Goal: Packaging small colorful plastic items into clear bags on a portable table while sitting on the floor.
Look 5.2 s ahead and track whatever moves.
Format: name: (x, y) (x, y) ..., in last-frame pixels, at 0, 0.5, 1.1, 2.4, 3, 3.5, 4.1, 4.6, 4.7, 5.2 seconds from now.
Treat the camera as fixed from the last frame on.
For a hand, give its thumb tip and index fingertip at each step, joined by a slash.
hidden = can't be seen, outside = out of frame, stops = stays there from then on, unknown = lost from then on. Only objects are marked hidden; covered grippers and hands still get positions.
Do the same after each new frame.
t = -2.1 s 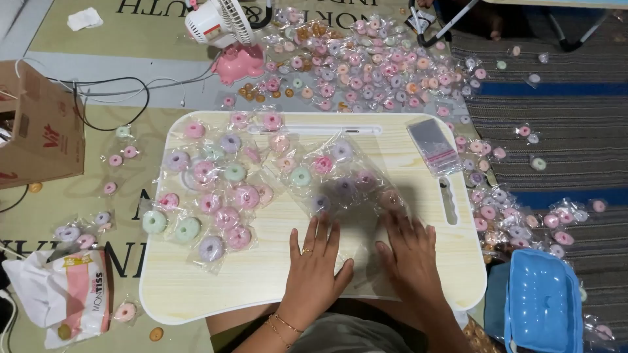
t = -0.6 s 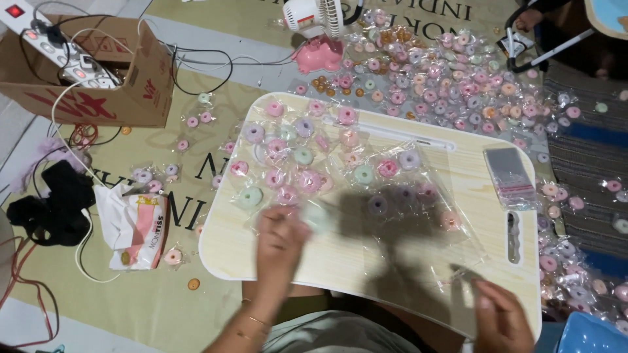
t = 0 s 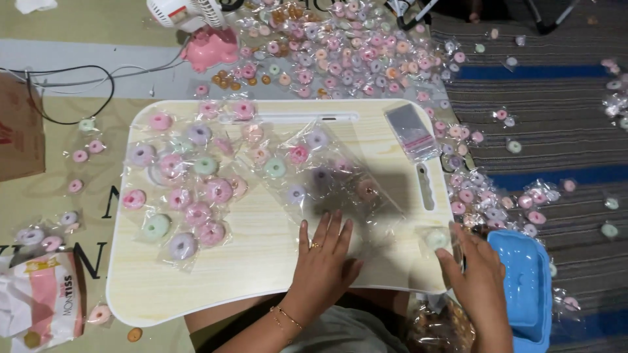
wrapped mint green toy donut: (437, 238) (419, 243) (350, 237) (348, 204) stops
left hand: (360, 263)/(349, 223) (351, 252)/(350, 225) (356, 260)/(353, 226) (332, 254)/(312, 217) stops
right hand: (440, 255)/(454, 228) (418, 259)/(422, 241) (344, 264)/(353, 228) (342, 250)/(345, 217) (352, 247)/(361, 211) (356, 252)/(371, 211) (420, 225)/(419, 220) (408, 227)/(409, 223) stops

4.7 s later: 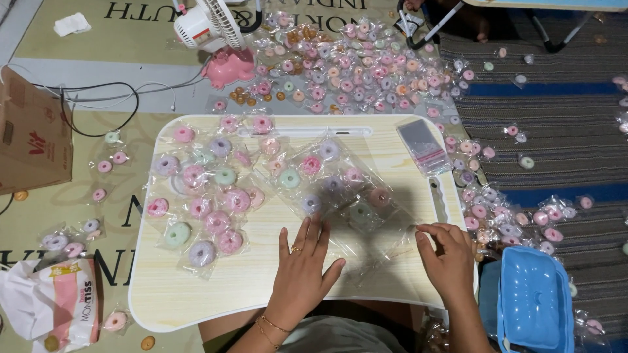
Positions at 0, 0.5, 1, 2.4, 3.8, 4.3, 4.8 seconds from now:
large clear plastic bag: (348, 204) (349, 203) (350, 204) (354, 208) (347, 205) (346, 206) (362, 206)
wrapped light pink toy donut: (237, 201) (237, 201) (237, 201) (237, 201) (237, 201) (234, 202) (362, 292)
right hand: (418, 237)/(419, 233) (418, 237)/(419, 232) (418, 237)/(418, 232) (420, 242)/(422, 236) (414, 239)/(416, 233) (413, 240)/(415, 235) (380, 298)/(373, 276)

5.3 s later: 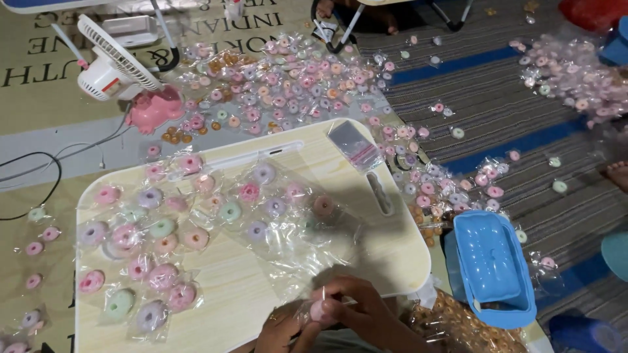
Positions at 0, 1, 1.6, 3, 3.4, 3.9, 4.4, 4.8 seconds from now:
wrapped light pink toy donut: (322, 310) (324, 319) (326, 304) (313, 261) (295, 257) (287, 255) stops
left hand: (318, 328)/(328, 308) (348, 335)/(341, 334) (316, 315)/(316, 296) (289, 267)/(275, 240) (293, 271)/(276, 240) (293, 277)/(282, 245) stops
right hand: (326, 306)/(316, 298) (324, 324)/(312, 313) (336, 301)/(325, 288) (334, 292)/(322, 270) (319, 289)/(301, 265) (310, 288)/(297, 259) (307, 273)/(294, 248) (310, 272)/(300, 248)

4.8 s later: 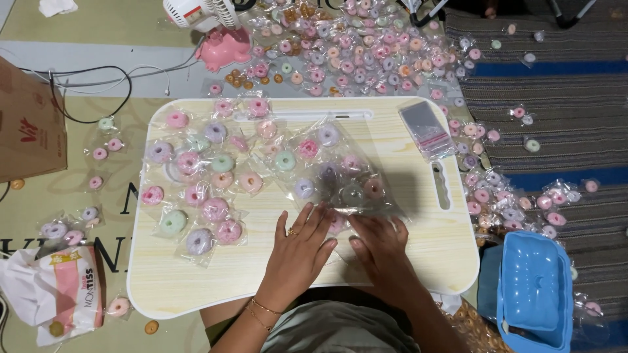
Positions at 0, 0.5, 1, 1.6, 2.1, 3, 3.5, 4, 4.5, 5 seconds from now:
right hand: (353, 244)/(347, 219) (369, 246)/(375, 220) (354, 246)/(365, 215) (348, 242)/(355, 207) (352, 241)/(357, 211) (364, 240)/(381, 208) (365, 239)/(380, 207) (366, 241)/(382, 209) (406, 232)/(405, 233) (409, 230)/(408, 231)

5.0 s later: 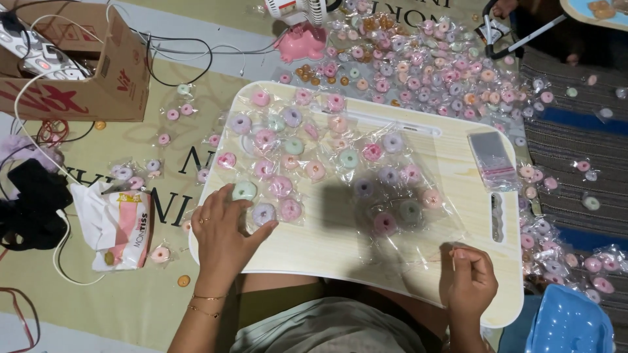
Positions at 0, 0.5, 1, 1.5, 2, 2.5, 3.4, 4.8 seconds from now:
wrapped lavender toy donut: (263, 213) (244, 202) (380, 276) (474, 267) (505, 267) (484, 249) (486, 256) (444, 232)
left hand: (275, 225)/(249, 207) (255, 216)/(236, 199) (383, 288)/(381, 267) (314, 232)/(302, 195) (288, 217)/(281, 181) (413, 287)/(414, 240) (417, 266)/(415, 227) (418, 268)/(418, 226)
right hand: (458, 254)/(456, 255) (457, 253)/(456, 253) (384, 288)/(385, 260) (483, 279)/(481, 263) (504, 277)/(521, 254) (474, 267)/(484, 254) (476, 271)/(491, 261) (445, 261)/(445, 244)

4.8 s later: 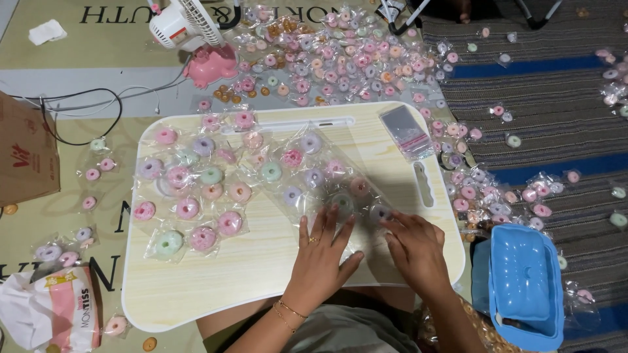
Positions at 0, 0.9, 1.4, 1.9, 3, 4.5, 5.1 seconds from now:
wrapped pink toy donut: (244, 120) (244, 120) (244, 120) (244, 120) (244, 120) (437, 158) (413, 242)
left hand: (362, 255)/(351, 216) (358, 252)/(349, 217) (359, 254)/(350, 218) (354, 252)/(347, 216) (154, 265)/(144, 252) (521, 319)/(580, 301) (353, 254)/(346, 240)
right hand: (387, 240)/(384, 224) (377, 243)/(381, 227) (409, 237)/(410, 227) (439, 222)/(434, 235) (275, 122)/(278, 124) (456, 172)/(455, 145) (408, 254)/(412, 234)

